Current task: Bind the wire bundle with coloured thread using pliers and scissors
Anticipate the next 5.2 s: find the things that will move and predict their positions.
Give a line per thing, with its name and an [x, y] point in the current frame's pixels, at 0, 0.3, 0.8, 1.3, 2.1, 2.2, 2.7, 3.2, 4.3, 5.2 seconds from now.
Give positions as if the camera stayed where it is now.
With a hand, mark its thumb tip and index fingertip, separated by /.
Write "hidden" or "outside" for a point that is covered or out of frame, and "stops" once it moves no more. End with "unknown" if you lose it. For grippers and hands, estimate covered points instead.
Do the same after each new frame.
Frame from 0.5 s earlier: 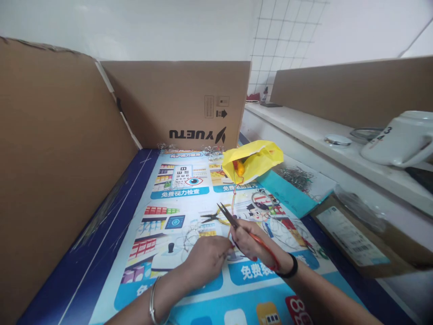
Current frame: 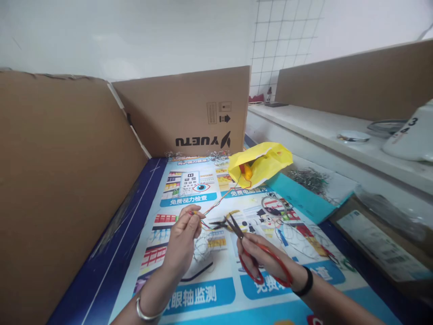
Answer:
red-handled scissors: [253, 250] [247, 259] [237, 250] [237, 248] [241, 253] [242, 252] [244, 250] [252, 232] hidden [345, 267]
long multicoloured thread: [218, 202] [216, 204] [229, 203] [228, 203] [228, 206] [228, 206] [228, 206] [221, 207] [248, 196] hidden
short bunch of coloured threads: [204, 224] [201, 220] [213, 240] [213, 240] [209, 258] [210, 256] [214, 246] [205, 238] [230, 231] [212, 217]
left hand: [199, 215]/[205, 218] [195, 218]/[200, 222] [202, 225]/[209, 235] [205, 221]/[210, 232] [217, 251]/[224, 237] [220, 247]/[224, 240] [219, 231]/[220, 243] [213, 225]/[210, 239] [236, 222]/[234, 233] [214, 202]/[217, 201]
right hand: [244, 239]/[245, 257] [235, 257]/[235, 272] [225, 245]/[222, 253] [223, 246]/[217, 249] [225, 251]/[228, 256] [226, 251]/[227, 256] [231, 244]/[231, 256] [238, 225]/[241, 240] unknown

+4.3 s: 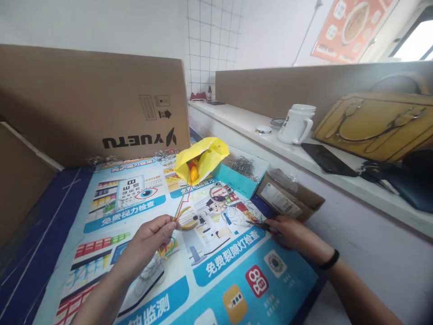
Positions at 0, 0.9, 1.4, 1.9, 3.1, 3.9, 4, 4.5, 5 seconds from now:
yellow plastic bag: [202, 159] [202, 156] [202, 154] [206, 151] stops
short bunch of coloured threads: [173, 233] [162, 224] [164, 223] [156, 221] [179, 225] [173, 255] [170, 252] [186, 279] [188, 295]
left hand: [178, 222]/[179, 233] [151, 208]/[159, 205] [149, 206]/[157, 208] [142, 204]/[150, 204] [170, 224]/[173, 226] [171, 266]/[172, 258] [166, 266]/[167, 256] [181, 294]/[186, 292] [171, 277]/[174, 283]

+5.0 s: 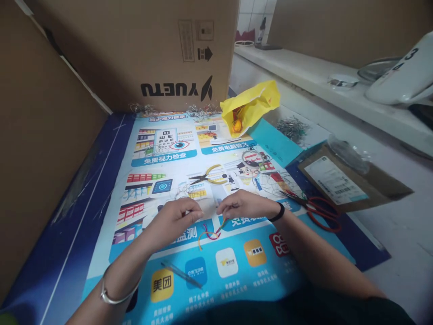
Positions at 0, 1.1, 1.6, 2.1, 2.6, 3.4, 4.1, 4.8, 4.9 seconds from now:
short bunch of coloured threads: [211, 233] [215, 219] [212, 236] stops
short yellow thread strand: hidden hidden hidden [210, 209] [213, 219] [182, 164] [176, 145] stops
left hand: [204, 215]/[206, 220] [207, 227]/[207, 234] [203, 218]/[205, 226] [202, 214]/[204, 222] [208, 222]/[211, 227] [165, 176]/[165, 180] [169, 185]/[169, 190] [172, 189]/[172, 190] [172, 187]/[172, 189]
right hand: [225, 217]/[218, 216] [231, 207]/[227, 210] [221, 233]/[221, 241] [234, 206]/[240, 208] [212, 219]/[215, 225] [183, 161]/[189, 165] [177, 144]/[179, 147] stops

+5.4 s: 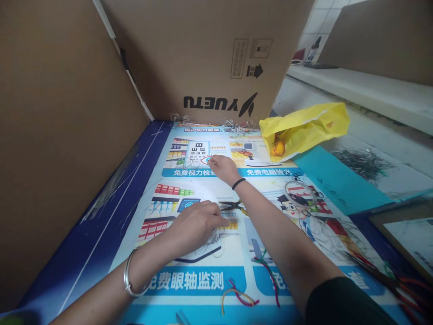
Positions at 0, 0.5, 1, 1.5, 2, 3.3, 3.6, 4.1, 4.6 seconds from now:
silver wire bundle: [213, 237] [208, 228] [204, 220] [161, 197] [152, 182] [162, 187] [189, 187] [209, 190] [213, 191]
short yellow thread strand: [209, 162] [209, 162] [211, 159] [195, 154] [184, 156] [205, 172] [213, 176] [213, 178] [217, 178]
right hand: [211, 162]/[210, 165] [211, 162]/[211, 165] [211, 159]/[213, 162] [193, 153]/[198, 158] [185, 159]/[184, 159] [208, 175]/[205, 175] [217, 177]/[211, 180] [217, 180]/[213, 179] [222, 181]/[217, 178]

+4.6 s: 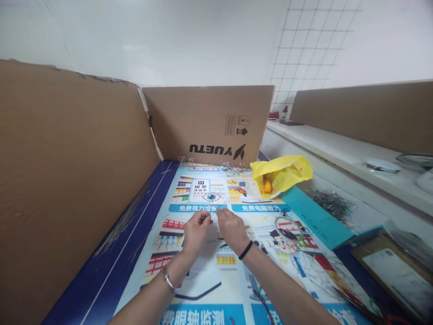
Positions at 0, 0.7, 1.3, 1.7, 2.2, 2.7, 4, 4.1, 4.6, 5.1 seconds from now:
short yellow thread strand: [216, 214] [212, 220] [213, 219] [212, 220] [227, 210] [234, 228] [210, 219] stops
right hand: [221, 216]/[217, 214] [216, 220]/[212, 220] [217, 220]/[214, 220] [217, 224]/[213, 225] [231, 212]/[228, 212] [237, 223]/[234, 224] [215, 220]/[209, 220] [215, 220]/[211, 220] stops

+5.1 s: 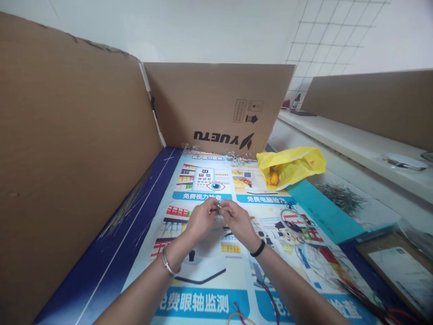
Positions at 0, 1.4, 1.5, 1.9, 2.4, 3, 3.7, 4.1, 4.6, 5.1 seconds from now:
short yellow thread strand: [219, 208] [217, 219] [217, 217] [215, 215] [217, 215] [217, 211] [215, 214] [215, 217] [216, 221] [219, 227]
left hand: [214, 212]/[221, 207] [217, 214]/[213, 210] [217, 214]/[213, 210] [219, 212]/[213, 214] [218, 215]/[218, 213] [216, 214]/[214, 216] [215, 211]/[211, 214] [214, 212]/[210, 216] [216, 220]/[214, 221] [220, 226]/[219, 227]
right hand: [222, 211]/[219, 207] [222, 218]/[214, 213] [220, 220]/[214, 213] [217, 216]/[215, 215] [219, 214]/[217, 216] [223, 211]/[220, 208] [222, 214]/[219, 217] [227, 219]/[225, 225] [231, 218]/[229, 220] [228, 222]/[221, 217]

